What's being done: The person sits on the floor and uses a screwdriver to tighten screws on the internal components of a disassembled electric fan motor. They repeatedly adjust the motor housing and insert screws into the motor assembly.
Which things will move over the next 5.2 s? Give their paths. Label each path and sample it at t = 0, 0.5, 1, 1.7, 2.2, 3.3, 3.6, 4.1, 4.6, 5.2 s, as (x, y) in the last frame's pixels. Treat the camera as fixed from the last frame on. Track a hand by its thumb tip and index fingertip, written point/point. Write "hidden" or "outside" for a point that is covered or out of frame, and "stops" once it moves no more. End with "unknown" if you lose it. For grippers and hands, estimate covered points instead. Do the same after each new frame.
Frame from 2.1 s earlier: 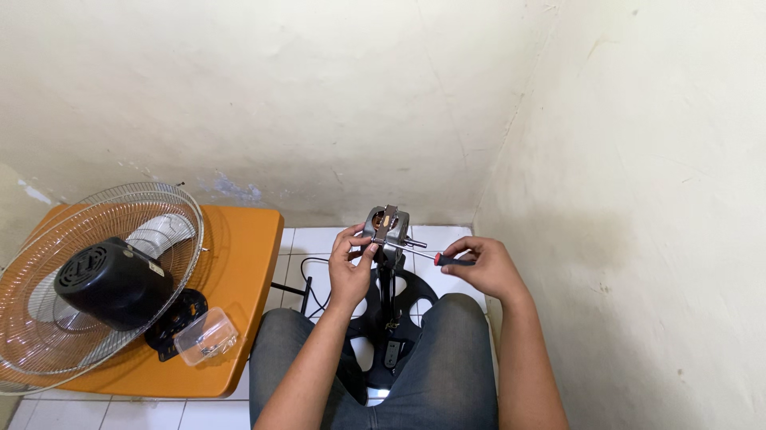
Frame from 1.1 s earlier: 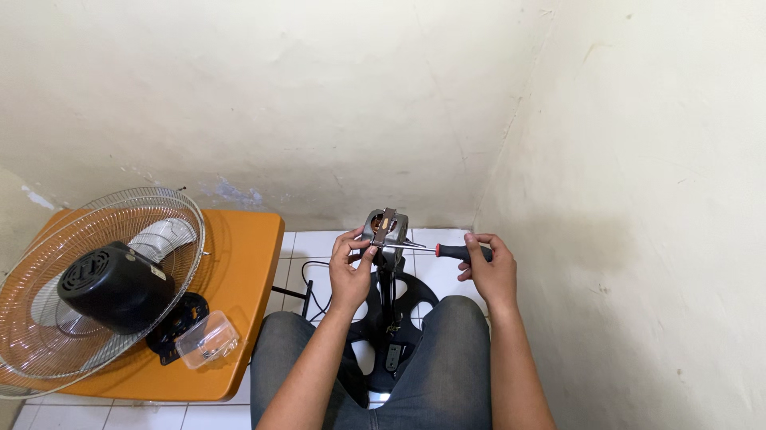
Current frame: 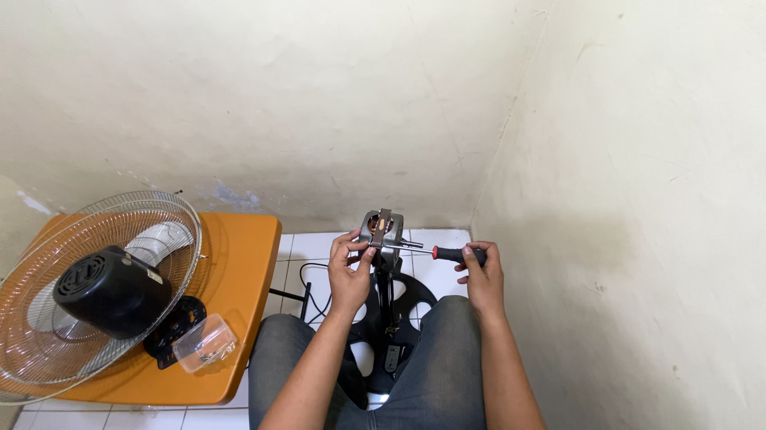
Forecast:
right hand: (466, 248)/(467, 246) (462, 252)/(467, 235) (466, 248)/(466, 240) (471, 244)/(469, 247) (470, 252)/(473, 237) stops

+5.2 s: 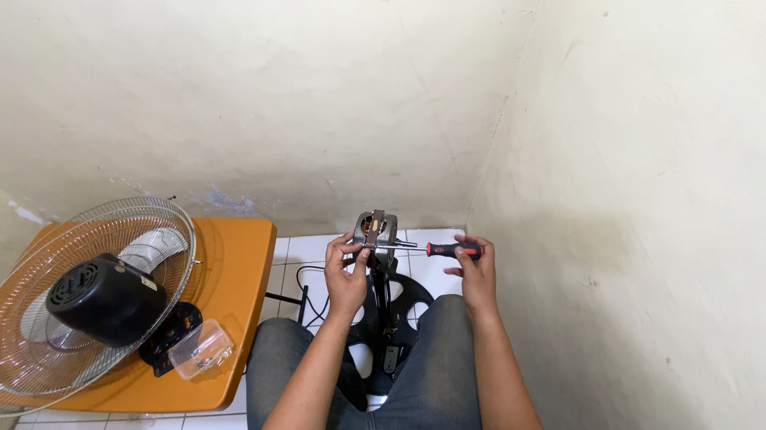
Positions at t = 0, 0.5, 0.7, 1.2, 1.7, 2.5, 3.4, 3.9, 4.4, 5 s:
right hand: (458, 245)/(466, 236) (455, 250)/(464, 241) (454, 251)/(465, 238) (458, 242)/(472, 228) (450, 243)/(456, 241) (434, 257)/(454, 254) (446, 247)/(455, 237) (446, 248)/(456, 240) (446, 241)/(447, 242) (443, 249)/(454, 239)

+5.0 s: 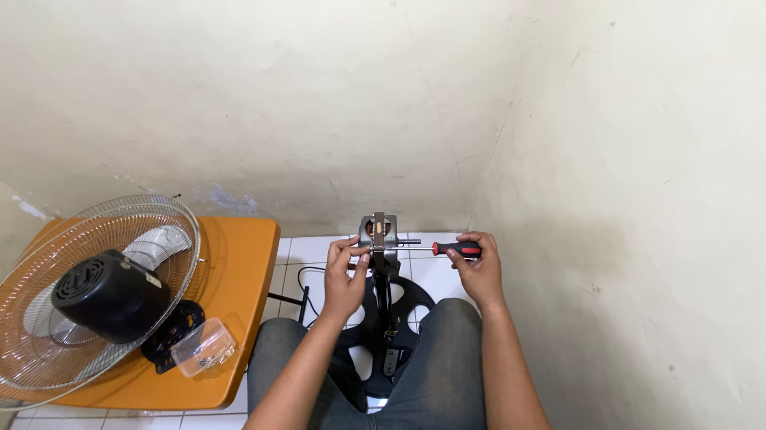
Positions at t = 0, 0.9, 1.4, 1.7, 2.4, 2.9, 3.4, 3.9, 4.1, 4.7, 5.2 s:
left hand: (367, 255)/(368, 250) (366, 248)/(375, 236) (370, 256)/(379, 241) (371, 255)/(375, 230) (370, 253)/(378, 231) (371, 255)/(378, 230) (370, 256)/(372, 249) (371, 252)/(372, 248) (371, 252)/(371, 247) (368, 254)/(366, 245) (367, 252)/(364, 247)
right hand: (448, 251)/(459, 240) (447, 251)/(450, 238) (447, 252)/(452, 244) (445, 254)/(452, 244) (445, 249)/(456, 247) (452, 251)/(464, 237) (454, 250)/(464, 237) (458, 247)/(461, 242) (459, 246)/(462, 238) (462, 230)/(464, 227) (459, 234)/(463, 226)

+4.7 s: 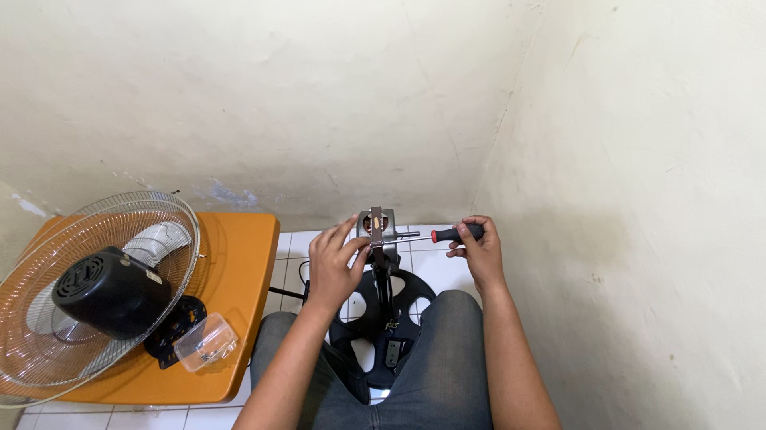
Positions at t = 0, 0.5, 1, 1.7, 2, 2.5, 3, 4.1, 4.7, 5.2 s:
right hand: (461, 225)/(464, 222) (459, 229)/(463, 220) (463, 229)/(466, 220) (464, 238)/(471, 224) (465, 230)/(470, 217) (466, 228)/(472, 209) (462, 223)/(469, 238) (448, 249)/(461, 237) (447, 242)/(454, 238) (443, 250)/(454, 235)

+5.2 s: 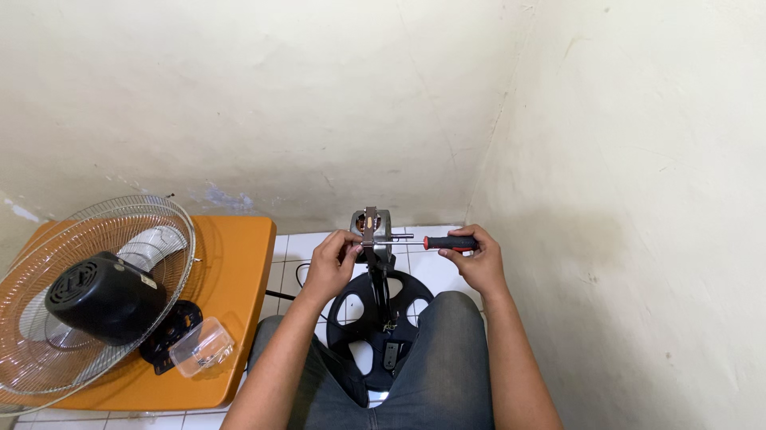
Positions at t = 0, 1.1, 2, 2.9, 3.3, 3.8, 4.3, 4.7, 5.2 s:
red and black screwdriver: (427, 242) (426, 238) (428, 243) (429, 239) (429, 243) (428, 238) (424, 237) (424, 240) (430, 265)
right hand: (440, 251)/(451, 237) (436, 240)/(450, 228) (434, 249)/(442, 236) (429, 248)/(436, 233) (429, 253)/(439, 241) (421, 247)/(433, 234) (419, 240)/(426, 232) (420, 242)/(429, 239) (419, 268)/(439, 268)

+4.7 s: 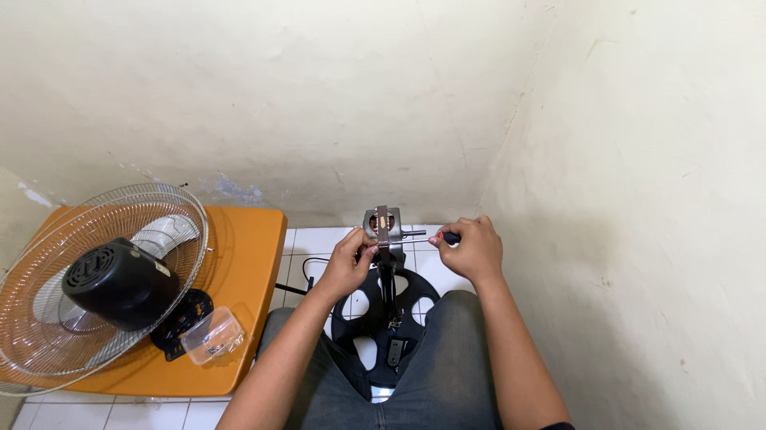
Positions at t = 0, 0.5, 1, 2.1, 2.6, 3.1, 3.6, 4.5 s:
red and black screwdriver: (436, 239) (440, 264) (449, 231) (410, 241) (401, 266) (400, 271) (405, 270) (406, 267)
left hand: (375, 248)/(366, 248) (378, 250)/(375, 248) (356, 236)/(358, 222) (387, 252)/(370, 216) (372, 237)/(366, 208) (371, 238)/(366, 208) (371, 238)/(365, 209) (376, 249)/(361, 216)
right hand: (431, 240)/(441, 237) (429, 267)/(449, 267) (428, 226)/(431, 231) (390, 233)/(399, 225) (373, 283)/(401, 221) (390, 280)/(402, 222) (393, 281)/(402, 224) (399, 279)/(404, 221)

